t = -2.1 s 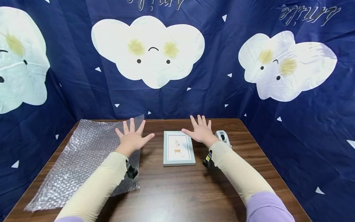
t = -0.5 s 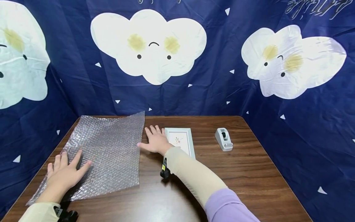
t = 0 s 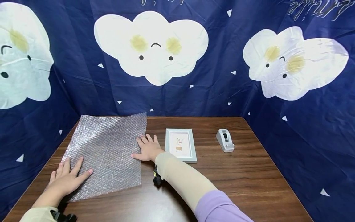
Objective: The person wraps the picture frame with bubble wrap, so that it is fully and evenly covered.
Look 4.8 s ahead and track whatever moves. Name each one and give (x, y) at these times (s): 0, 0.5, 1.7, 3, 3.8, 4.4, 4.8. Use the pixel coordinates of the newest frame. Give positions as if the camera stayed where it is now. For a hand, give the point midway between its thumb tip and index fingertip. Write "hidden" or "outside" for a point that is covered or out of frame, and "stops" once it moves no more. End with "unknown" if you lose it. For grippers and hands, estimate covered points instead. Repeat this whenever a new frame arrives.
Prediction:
clear bubble wrap sheet: (101, 153) (103, 153) (105, 152) (109, 148) (112, 149) (110, 152) (105, 152)
left hand: (79, 163) (80, 161) (79, 163) (65, 161) (66, 157) (66, 156) (86, 142)
right hand: (128, 146) (129, 147) (133, 138) (137, 152) (136, 161) (136, 159) (143, 148)

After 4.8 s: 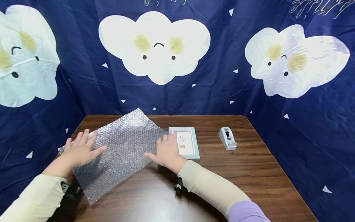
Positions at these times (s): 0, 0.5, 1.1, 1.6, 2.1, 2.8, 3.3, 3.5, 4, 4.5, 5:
light blue picture frame: (184, 143) (184, 143) (184, 143) (184, 143) (183, 143) (185, 145) (192, 147) (192, 146) (193, 142) (184, 134) (164, 130)
left hand: (95, 138) (138, 135) (165, 148) (167, 159) (168, 156) (171, 156) (177, 156) (177, 155) unknown
right hand: (149, 146) (174, 137) (190, 145) (190, 149) (188, 152) (191, 154) (198, 156) (198, 156) (199, 152) (191, 144) (173, 138)

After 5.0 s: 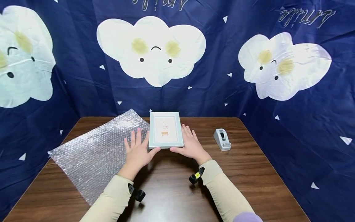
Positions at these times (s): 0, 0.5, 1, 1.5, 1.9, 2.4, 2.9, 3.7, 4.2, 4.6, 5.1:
clear bubble wrap sheet: (108, 152) (108, 152) (108, 152) (108, 152) (113, 165) (121, 164) (146, 164) (167, 164) stops
light blue picture frame: (166, 129) (145, 128) (128, 133) (119, 140) (117, 144) (124, 144) (148, 143) (169, 144) stops
left hand: (148, 140) (126, 139) (109, 143) (98, 150) (96, 156) (105, 156) (131, 155) (153, 156) stops
right hand: (170, 137) (150, 136) (134, 140) (123, 149) (122, 152) (130, 152) (153, 150) unknown

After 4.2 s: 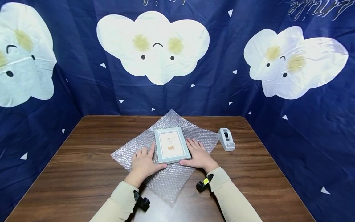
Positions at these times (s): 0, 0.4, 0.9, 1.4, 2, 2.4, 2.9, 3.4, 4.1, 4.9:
clear bubble wrap sheet: (170, 165) (170, 165) (170, 165) (170, 165) (170, 165) (170, 165) (170, 165) (169, 167) (169, 166) (169, 158)
left hand: (155, 154) (155, 155) (154, 155) (153, 156) (152, 157) (152, 156) (152, 157) (151, 156) (150, 154) (146, 149)

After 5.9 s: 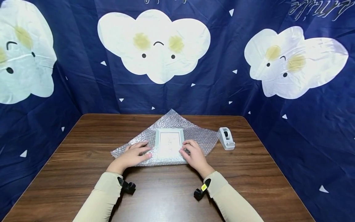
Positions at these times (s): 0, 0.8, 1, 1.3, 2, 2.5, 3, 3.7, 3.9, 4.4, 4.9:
left hand: (146, 152) (149, 151) (150, 151) (152, 148) (154, 146) (153, 145) (153, 146) (153, 151) stops
right hand: (176, 152) (176, 145) (176, 145) (177, 144) (173, 142) (173, 139) (172, 131) (178, 120) (177, 118) stops

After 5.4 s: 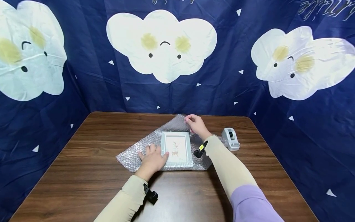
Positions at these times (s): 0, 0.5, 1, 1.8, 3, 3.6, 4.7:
right hand: (181, 120) (181, 127) (180, 139) (176, 147) (171, 149) (175, 146) (189, 138)

